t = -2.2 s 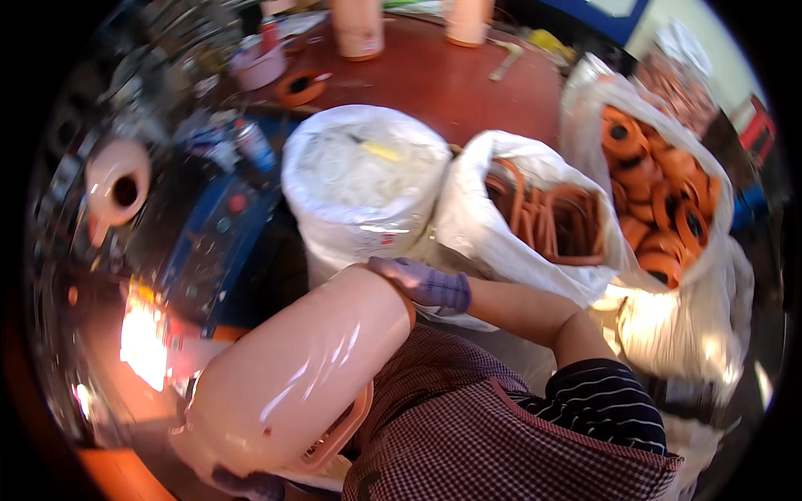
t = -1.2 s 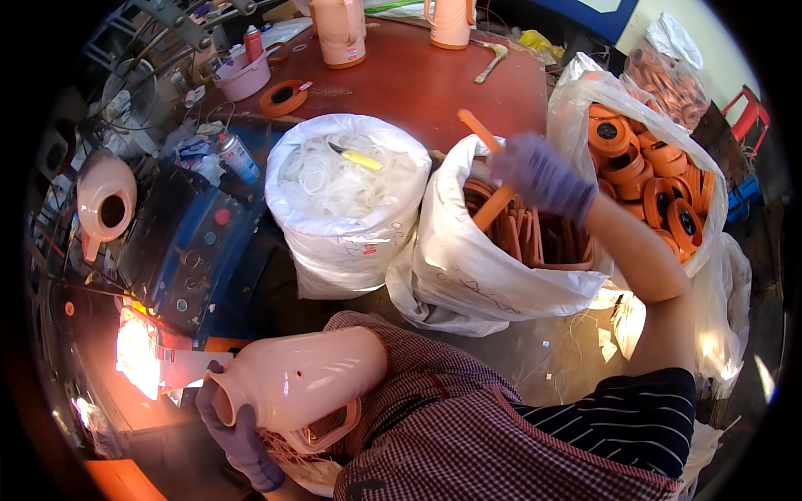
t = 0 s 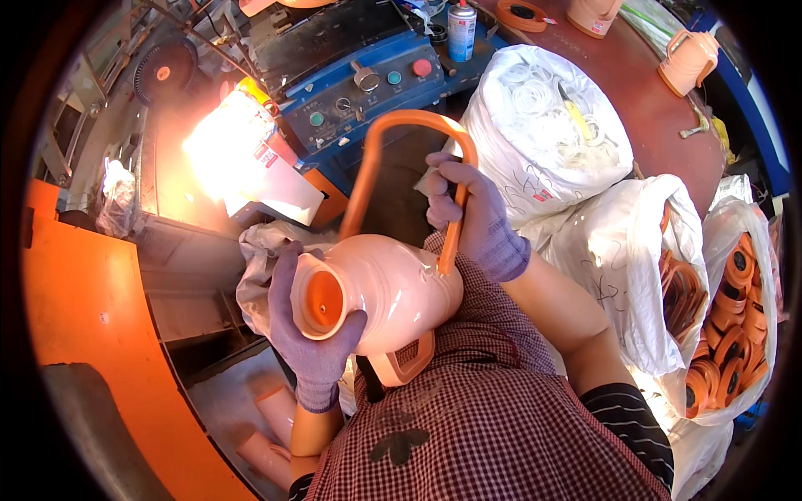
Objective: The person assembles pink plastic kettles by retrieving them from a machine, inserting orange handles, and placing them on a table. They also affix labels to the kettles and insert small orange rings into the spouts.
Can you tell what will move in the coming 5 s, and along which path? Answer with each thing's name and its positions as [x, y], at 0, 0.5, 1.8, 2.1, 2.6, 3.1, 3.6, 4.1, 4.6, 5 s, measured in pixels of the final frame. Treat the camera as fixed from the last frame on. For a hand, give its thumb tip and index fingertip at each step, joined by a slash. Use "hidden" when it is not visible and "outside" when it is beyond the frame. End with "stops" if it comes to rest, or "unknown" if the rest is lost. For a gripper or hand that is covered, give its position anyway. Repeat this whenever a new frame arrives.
pink plastic kettle: [382, 294] [397, 295] [426, 283] [566, 149] [663, 70] [603, 27] [595, 16] stops
pink plastic kettle: [278, 407] [278, 407] [278, 407] [278, 407] [278, 407] [278, 407] [268, 402] [221, 391] [316, 305] [322, 307]
orange U-shaped handle: [411, 119] [360, 156] [366, 115] outside [630, 42] hidden hidden hidden hidden hidden
small red and white label: hidden hidden hidden hidden hidden hidden hidden hidden [272, 145] [314, 172]
left hand: [353, 312]/[288, 252] [406, 327]/[348, 261] [312, 254]/[346, 236] [401, 68]/[424, 55] [332, 286]/[332, 281] [338, 418]/[341, 423] [305, 405]/[268, 411] [276, 418]/[231, 416] [343, 356]/[305, 305] [303, 346]/[299, 310]
right hand: [451, 168]/[434, 159] [404, 202]/[396, 189] [481, 178]/[468, 185] [584, 236]/[596, 198] [663, 76]/[675, 79] [643, 53]/[644, 41] [665, 76]/[665, 72] [301, 136]/[288, 127] [268, 149]/[274, 138] [327, 171]/[328, 167]

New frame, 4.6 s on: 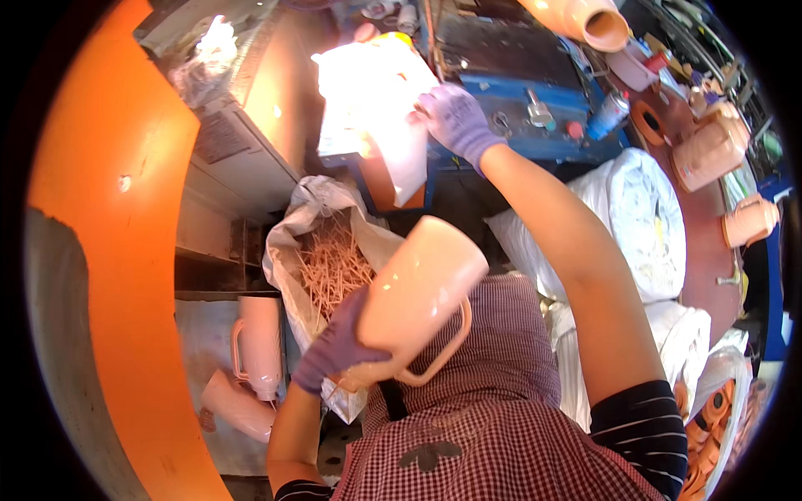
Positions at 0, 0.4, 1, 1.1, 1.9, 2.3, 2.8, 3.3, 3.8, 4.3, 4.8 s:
pink plastic kettle: [414, 301] [404, 305] [339, 290] [299, 296] [417, 290] [463, 317] [462, 316] [465, 294] [490, 375] [479, 391] [356, 280]
small red and white label: [417, 113] [450, 165] [528, 277] [536, 281] [546, 275] [512, 284] [494, 291] hidden hidden hidden hidden
left hand: [384, 354]/[364, 286] [346, 327]/[348, 286] [291, 315]/[287, 304] [283, 322]/[285, 310] [337, 303]/[329, 284] [420, 347]/[425, 322] [422, 354]/[430, 332] [308, 326]/[311, 308] [402, 403]/[429, 264] [429, 457]/[493, 379] [320, 304]/[218, 216]
right hand: [412, 114]/[423, 107] [464, 171]/[465, 167] [539, 277]/[534, 277] [544, 282]/[539, 282] [556, 278]/[549, 274] [526, 286]/[523, 284] [507, 288]/[514, 281] [489, 322]/[482, 314] [517, 406]/[509, 395] [451, 437]/[430, 425] [629, 222]/[631, 226]

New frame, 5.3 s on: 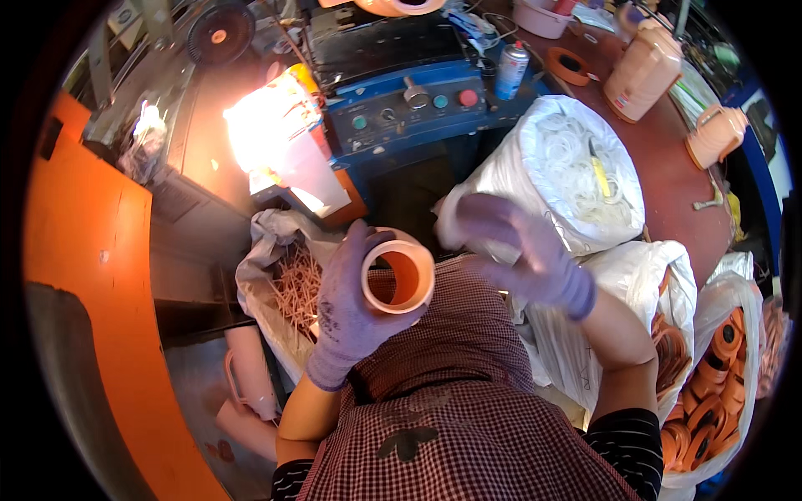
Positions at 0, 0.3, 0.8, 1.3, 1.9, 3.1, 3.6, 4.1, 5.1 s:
pink plastic kettle: [395, 6] [395, 6] [395, 6] outside [470, 35] [532, 286] [544, 271] [559, 302] [560, 307]
pink plastic kettle: [395, 276] [368, 289] [380, 283] [313, 278] [244, 218] outside outside outside outside
translucent sealing ring: [449, 223] [400, 295] [412, 296] hidden hidden hidden hidden hidden hidden
left hand: [423, 301]/[376, 229] [428, 315]/[387, 248] [435, 317]/[396, 249] [316, 304]/[265, 237] [218, 266]/[117, 223] [398, 15]/outside [390, 16]/outside [359, 8]/outside [500, 178]/[540, 105]
right hand: [473, 257]/[461, 228] [414, 321]/[391, 310] [426, 322]/[412, 315] [397, 24]/outside [550, 164]/[531, 100] [549, 313]/[566, 238] [562, 290]/[584, 223] [544, 302]/[576, 236] [560, 305]/[594, 245]

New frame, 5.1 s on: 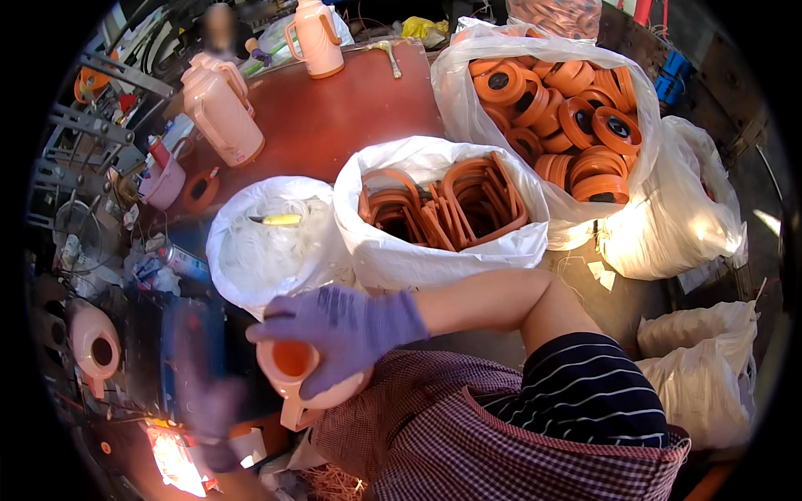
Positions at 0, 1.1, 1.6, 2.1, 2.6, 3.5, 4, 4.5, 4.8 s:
pink plastic kettle: [313, 372] [301, 410] [287, 417] [305, 432] [266, 441] [277, 408] [289, 433] [299, 447] [286, 461]
orange U-shaped handle: hidden hidden hidden hidden hidden hidden hidden [393, 149] [192, 246]
orange round kettle base: hidden [513, 87] [231, 309] [230, 405] [227, 386] [270, 337] [343, 344] hidden hidden
small red and white label: hidden hidden [329, 364] [339, 382] [315, 411] [335, 395] hidden hidden hidden
left hand: [218, 370]/[171, 321] [265, 458]/[219, 428] outside/[275, 490] outside/[314, 495] outside/[274, 494] [265, 491]/[255, 474] outside/[208, 499] [293, 490]/[225, 469] [306, 473]/[231, 458]
right hand: [310, 373]/[267, 327] [511, 125]/[513, 111] [258, 288]/[247, 268] [271, 415]/[228, 399] [264, 395]/[225, 378] [317, 371]/[284, 335] [407, 186]/[427, 179] [407, 152]/[412, 139] [259, 254]/[232, 245]

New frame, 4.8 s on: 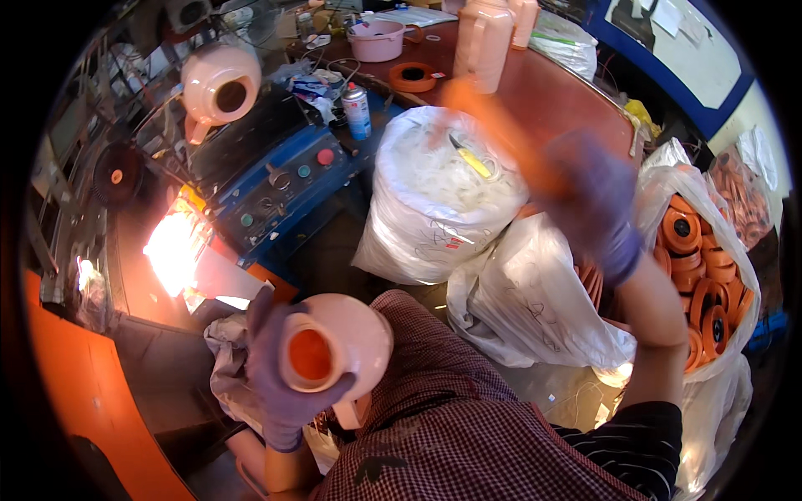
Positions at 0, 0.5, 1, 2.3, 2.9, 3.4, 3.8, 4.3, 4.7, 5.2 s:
pink plastic kettle: [336, 348] [300, 366] [302, 376] [373, 355] [513, 100] [513, 69] [504, 49] [494, 24] stops
orange U-shaped handle: [495, 123] [266, 240] [275, 249] [290, 242] [428, 79] [478, 58] [474, 32] hidden hidden hidden
orange round kettle base: [411, 76] [411, 76] [411, 76] [411, 76] [411, 76] [411, 76] [411, 76] [420, 78] [429, 77] [436, 164]
small red and white label: hidden hidden hidden hidden hidden [507, 121] [489, 81] [482, 44] [482, 44] hidden
small red and white label: [437, 75] [437, 75] [437, 75] [437, 75] [437, 75] [437, 75] [437, 75] [448, 77] [460, 74] hidden
left hand: [338, 373]/[281, 300] [290, 387]/[224, 336] [319, 401]/[248, 354] [265, 332]/[296, 325] [316, 261]/[319, 253] [323, 338]/[326, 340] [317, 350]/[319, 352] [310, 350]/[316, 353] [308, 347]/[313, 352] [287, 419]/[287, 417]
right hand: [540, 190]/[544, 166] [320, 299]/[319, 286] [318, 284]/[319, 281] [375, 263]/[371, 260] [546, 176]/[553, 162] [526, 68]/[540, 79] [497, 42]/[512, 44] [439, 85]/[449, 88] [455, 91]/[461, 97] [483, 163]/[493, 173]

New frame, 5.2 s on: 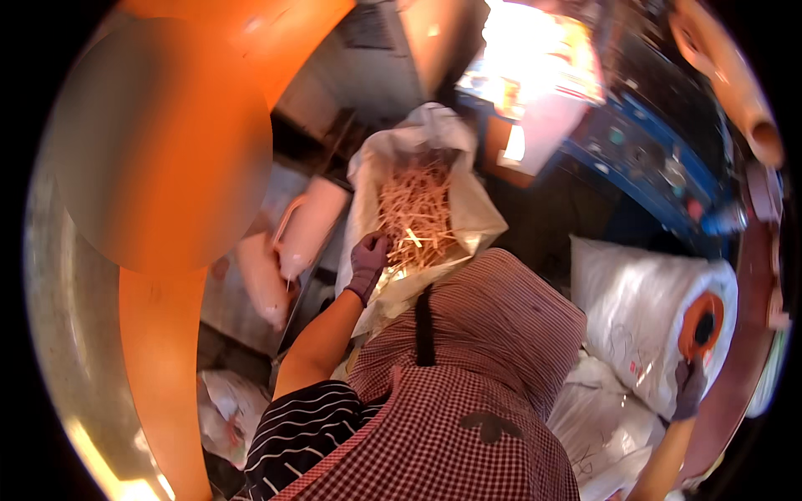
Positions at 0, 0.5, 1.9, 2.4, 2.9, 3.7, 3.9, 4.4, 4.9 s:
pink plastic kettle: [308, 225] [301, 231] [531, 266] [489, 246] [514, 310] [522, 303] [524, 304] [569, 329] [589, 431]
small red and white label: hidden hidden [729, 344] [658, 336] [570, 324] [564, 311] [560, 312] [538, 342] hidden
left hand: [382, 239]/[382, 236] [287, 240]/[280, 237] [494, 284]/[508, 274] [412, 220]/[415, 206] [440, 313]/[452, 296] [437, 309]/[449, 290] [437, 310]/[449, 289] [379, 232]/[385, 207] [483, 352]/[552, 231]
right hand: [698, 355]/[691, 367] [704, 393]/[700, 395] [728, 336]/[728, 331] [654, 313]/[652, 303] [565, 315]/[565, 311] [556, 301]/[558, 300] [554, 298]/[563, 298] [525, 336]/[521, 322] [534, 435]/[547, 428]

